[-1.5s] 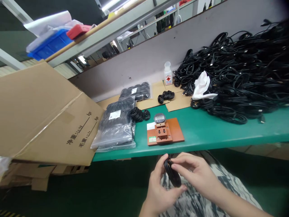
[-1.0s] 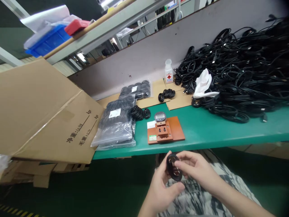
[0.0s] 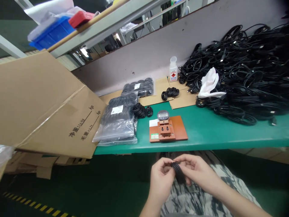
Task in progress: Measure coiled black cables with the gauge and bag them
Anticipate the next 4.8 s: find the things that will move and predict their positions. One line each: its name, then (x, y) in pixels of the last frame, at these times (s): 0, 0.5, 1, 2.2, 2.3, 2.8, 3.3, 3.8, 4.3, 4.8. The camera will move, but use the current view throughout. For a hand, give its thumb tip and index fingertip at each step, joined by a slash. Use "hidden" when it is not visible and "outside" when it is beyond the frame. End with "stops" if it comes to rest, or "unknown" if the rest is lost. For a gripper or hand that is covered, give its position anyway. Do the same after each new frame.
coiled black cable: (178, 172) (176, 169) (173, 164) (167, 148) (166, 147) (167, 146) (166, 144) stops
left hand: (180, 167)/(175, 166) (176, 167)/(180, 169) (174, 162)/(177, 174) (169, 147)/(173, 157) (169, 147)/(172, 157) (168, 145)/(168, 157) (167, 143)/(166, 154) stops
right hand: (174, 163)/(174, 165) (174, 161)/(172, 165) (171, 157)/(170, 160) (174, 145)/(167, 141) (174, 145)/(167, 140) (174, 144)/(167, 141) (173, 141)/(167, 141) stops

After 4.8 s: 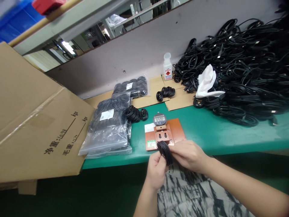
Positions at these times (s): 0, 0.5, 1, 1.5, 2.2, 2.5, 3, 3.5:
right hand: (172, 150)/(165, 150) (172, 150)/(165, 151) (172, 150)/(165, 150) (172, 151)/(166, 153) (172, 152)/(164, 154) (172, 152)/(165, 154) (172, 152)/(165, 155) (172, 153)/(166, 157)

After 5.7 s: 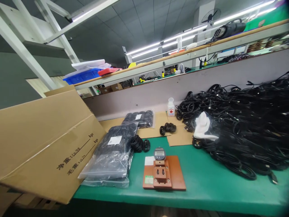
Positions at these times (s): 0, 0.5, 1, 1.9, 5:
coiled black cable: (163, 130) (163, 130) (163, 130) (163, 130) (148, 204)

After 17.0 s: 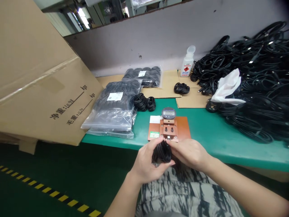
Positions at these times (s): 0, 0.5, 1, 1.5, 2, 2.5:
coiled black cable: (162, 153) (161, 152) (162, 149) (161, 149) (161, 149) (159, 148)
left hand: (171, 164)/(162, 139) (171, 163)/(161, 136) (171, 160)/(161, 134) (170, 159)/(161, 133) (169, 159)/(160, 133) (165, 157)/(155, 134)

